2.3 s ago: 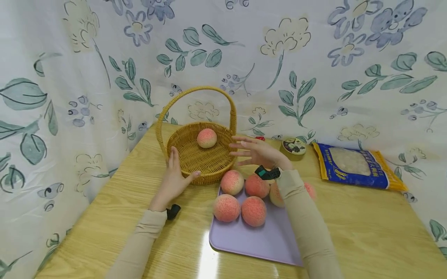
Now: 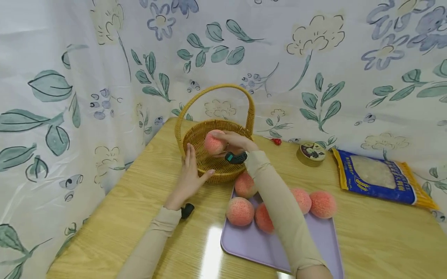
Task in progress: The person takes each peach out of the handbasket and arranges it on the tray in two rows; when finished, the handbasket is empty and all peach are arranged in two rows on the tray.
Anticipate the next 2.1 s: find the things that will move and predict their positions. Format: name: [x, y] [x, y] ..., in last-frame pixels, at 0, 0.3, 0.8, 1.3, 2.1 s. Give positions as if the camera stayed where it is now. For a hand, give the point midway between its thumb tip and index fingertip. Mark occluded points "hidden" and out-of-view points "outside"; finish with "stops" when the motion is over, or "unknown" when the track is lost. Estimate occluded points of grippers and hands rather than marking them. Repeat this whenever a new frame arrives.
pink peach: [215, 143] [233, 142] [264, 154] [296, 185] hidden
right hand: [207, 134] [224, 133] [255, 144] [286, 172] unknown

